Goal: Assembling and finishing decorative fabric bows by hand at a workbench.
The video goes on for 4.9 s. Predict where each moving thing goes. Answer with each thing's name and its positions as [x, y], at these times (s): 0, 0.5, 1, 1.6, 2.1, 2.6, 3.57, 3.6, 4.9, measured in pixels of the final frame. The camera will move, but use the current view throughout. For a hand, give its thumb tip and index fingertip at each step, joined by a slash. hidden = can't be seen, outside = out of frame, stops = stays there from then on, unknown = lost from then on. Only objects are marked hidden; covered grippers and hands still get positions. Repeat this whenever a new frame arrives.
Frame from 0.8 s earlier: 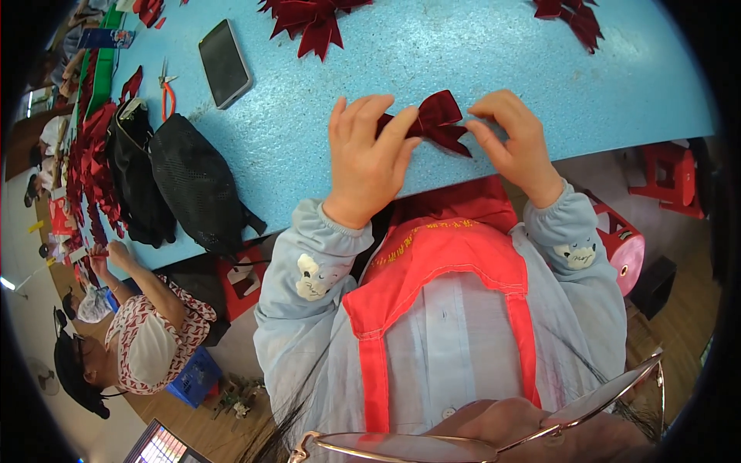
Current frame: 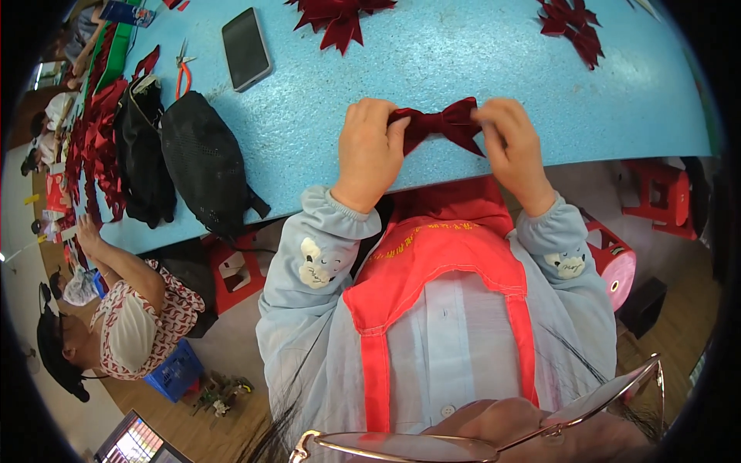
dark red velvet bow: [434, 123] [424, 91] [412, 82] [419, 91] [421, 92] [416, 92] [450, 95] [449, 94] [362, 26]
left hand: [406, 120]/[399, 114] [387, 79]/[389, 79] [361, 74]/[370, 79] [375, 90]/[375, 88] [373, 95]/[369, 91] [374, 94]/[370, 87] [370, 87]/[387, 88] [370, 87]/[389, 89] [324, 46]/[318, 46]
right hand: [480, 134]/[474, 119] [465, 72]/[453, 72] [502, 63]/[467, 64] [467, 78]/[458, 67] [454, 90]/[454, 65] [454, 78]/[447, 67] [478, 68]/[461, 70] [479, 67]/[462, 69] [404, 7]/[413, 5]

